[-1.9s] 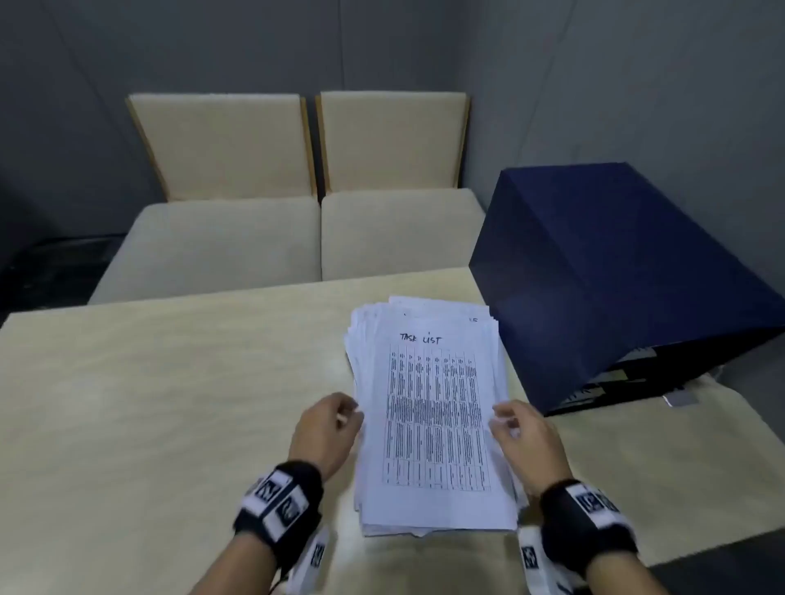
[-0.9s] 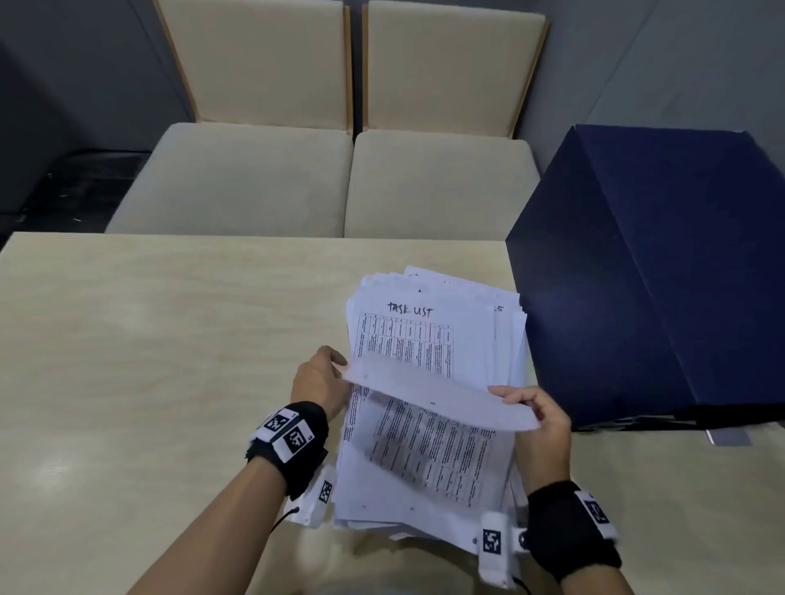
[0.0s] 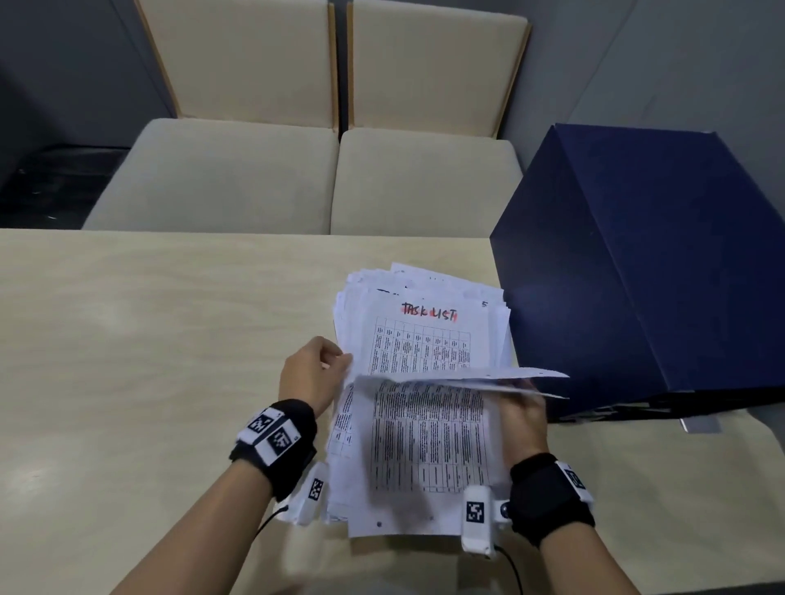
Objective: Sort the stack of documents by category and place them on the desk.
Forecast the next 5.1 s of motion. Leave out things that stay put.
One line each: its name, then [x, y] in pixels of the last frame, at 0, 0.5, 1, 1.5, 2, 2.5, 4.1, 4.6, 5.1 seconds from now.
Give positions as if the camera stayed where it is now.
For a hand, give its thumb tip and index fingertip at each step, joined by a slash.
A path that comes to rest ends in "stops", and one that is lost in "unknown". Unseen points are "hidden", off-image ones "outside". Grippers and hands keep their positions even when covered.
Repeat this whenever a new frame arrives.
bunch of printed sheets headed TASK LIST: [432, 411] [429, 414] [432, 405] [428, 402] [435, 413] [439, 390] hidden hidden [36, 276]
left hand: [339, 357]/[342, 357] [328, 370]/[311, 379] [350, 366]/[335, 364] [340, 355]/[341, 374] [344, 364]/[325, 381] [380, 394]/[374, 337] unknown
right hand: [487, 383]/[491, 372] [487, 394]/[485, 392] [493, 385]/[491, 377] [485, 389]/[482, 364] [502, 381]/[503, 365] [502, 365]/[494, 359] unknown

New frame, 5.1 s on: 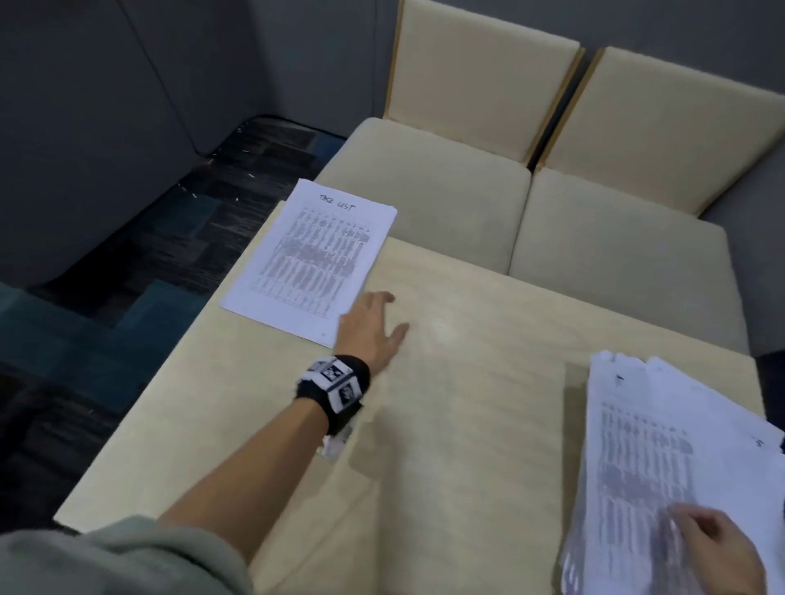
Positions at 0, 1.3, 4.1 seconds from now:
thin bunch of printed sheets headed IT: [640, 485] [674, 537] [726, 558]
left hand: [406, 322]/[391, 300] [605, 452]/[610, 443] [600, 455]/[580, 456]
right hand: [668, 513]/[663, 510] [771, 555]/[779, 554] outside

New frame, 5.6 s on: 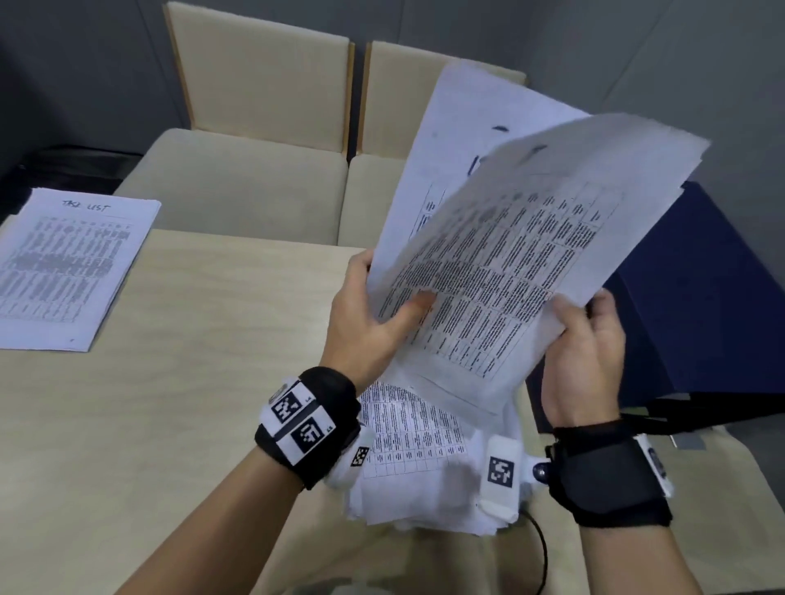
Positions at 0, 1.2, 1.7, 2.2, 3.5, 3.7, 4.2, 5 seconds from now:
thin bunch of printed sheets headed IT: [491, 270] hidden hidden outside stops
bunch of printed sheets headed Admin: hidden [377, 407] [377, 407] [377, 407] [439, 403] [442, 406] [448, 427] [457, 254]

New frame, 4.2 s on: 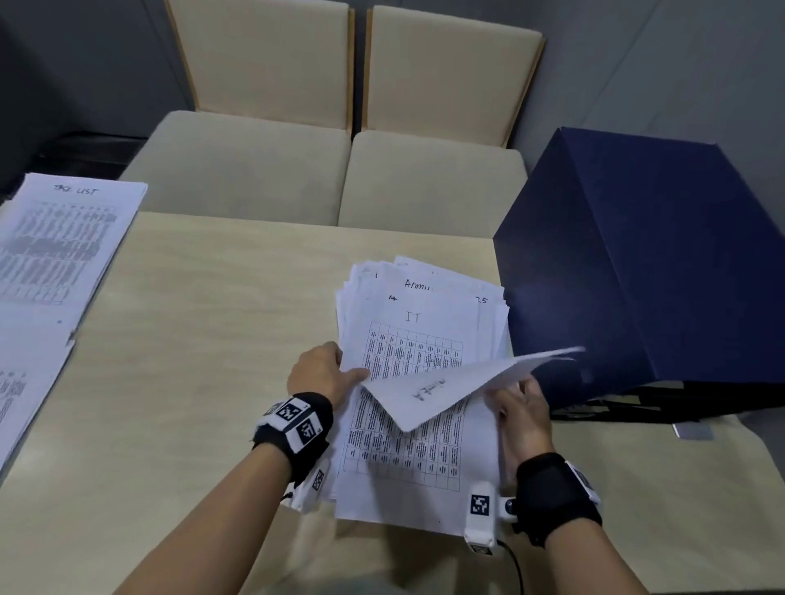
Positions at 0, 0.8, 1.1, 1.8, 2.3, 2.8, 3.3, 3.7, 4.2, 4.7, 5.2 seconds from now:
thin bunch of printed sheets headed IT: [15, 399] [15, 399] [15, 399] [15, 399] [15, 399] outside outside stops
bunch of printed sheets headed Admin: [423, 411] [416, 230] [267, 305] [187, 306] [174, 259] stops
thick bunch of printed sheets headed IT: [415, 350] [415, 350] [415, 350] [415, 350] [415, 350] [415, 350] [415, 350] [415, 350] [418, 372] [416, 385] [415, 403]
left hand: [367, 365]/[338, 369] [348, 264]/[356, 250] [211, 325]/[213, 342] [207, 356]/[188, 316] [142, 306]/[114, 286] [37, 405]/outside [259, 324]/[252, 314] [336, 351]/[321, 366] [345, 360]/[322, 366] [332, 328]/[320, 350] [336, 355]/[320, 363]
right hand: [488, 397]/[496, 372] [482, 267]/[493, 245] [403, 313]/[406, 308] [397, 371]/[394, 361] [398, 376]/[399, 368] [395, 378]/[403, 375] [447, 375]/[463, 373] [437, 371]/[467, 363] [495, 367]/[491, 352] [470, 386]/[474, 383] [473, 393]/[482, 379]

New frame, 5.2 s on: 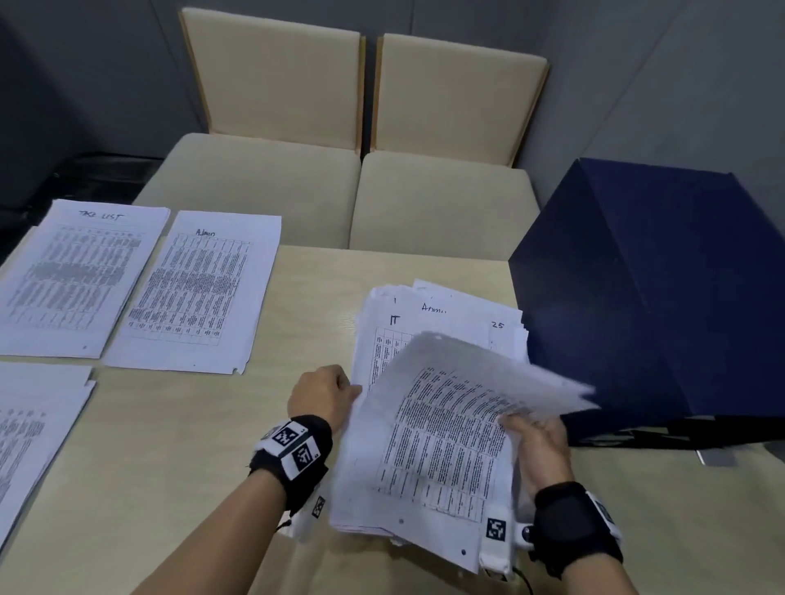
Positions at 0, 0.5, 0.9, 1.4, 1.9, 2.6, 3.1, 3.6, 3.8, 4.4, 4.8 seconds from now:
thick bunch of printed sheets headed IT: [442, 432] [440, 418] [440, 421] [454, 404] [438, 441] [432, 436] [439, 446] [436, 437] [439, 440] [433, 435] [439, 442]
left hand: [359, 382]/[344, 390] [363, 394]/[360, 396] [369, 384]/[341, 383] [326, 356]/[332, 342] [352, 330]/[389, 353] [354, 362]/[355, 369] [375, 385]/[351, 389] [360, 381]/[376, 384] [346, 375]/[352, 371] [344, 378]/[372, 381] [362, 377]/[341, 388]
right hand: [498, 421]/[506, 407] [488, 402]/[492, 373] [495, 399]/[497, 384] [506, 404]/[509, 394] [490, 415]/[498, 386] [485, 420]/[479, 396] [512, 410]/[508, 397] [486, 393]/[484, 392] [492, 405]/[493, 393] [482, 407]/[479, 400] [500, 401]/[503, 390]

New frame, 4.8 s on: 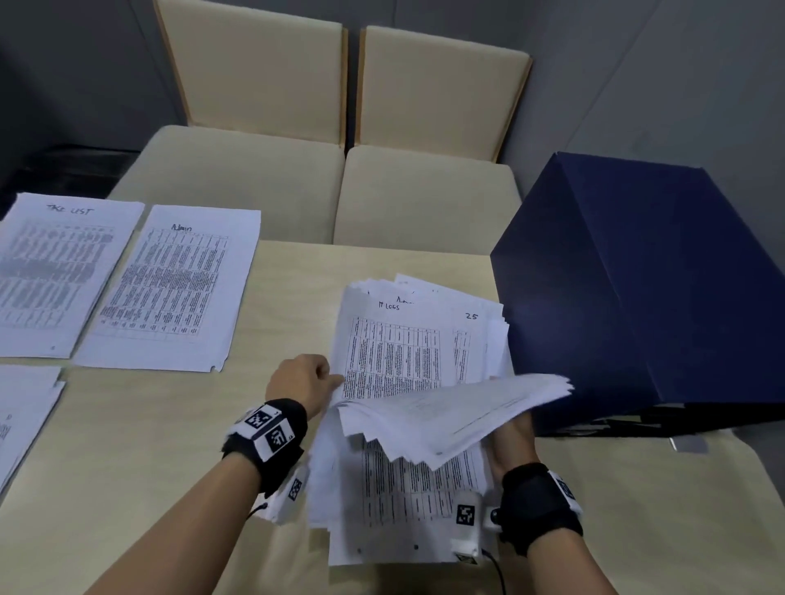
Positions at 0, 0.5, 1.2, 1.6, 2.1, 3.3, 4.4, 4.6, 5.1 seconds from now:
thick bunch of printed sheets headed IT: [420, 436] [415, 426] [416, 416] [415, 409] [450, 334] hidden outside stops
left hand: [342, 373]/[321, 383] [347, 375]/[343, 379] [316, 361]/[332, 358] [339, 387]/[358, 355] [409, 294]/[374, 276] unknown
right hand: [480, 394]/[483, 383] [467, 397]/[470, 393] [475, 401]/[470, 381] [471, 380]/[475, 356] [492, 320]/[502, 310] unknown

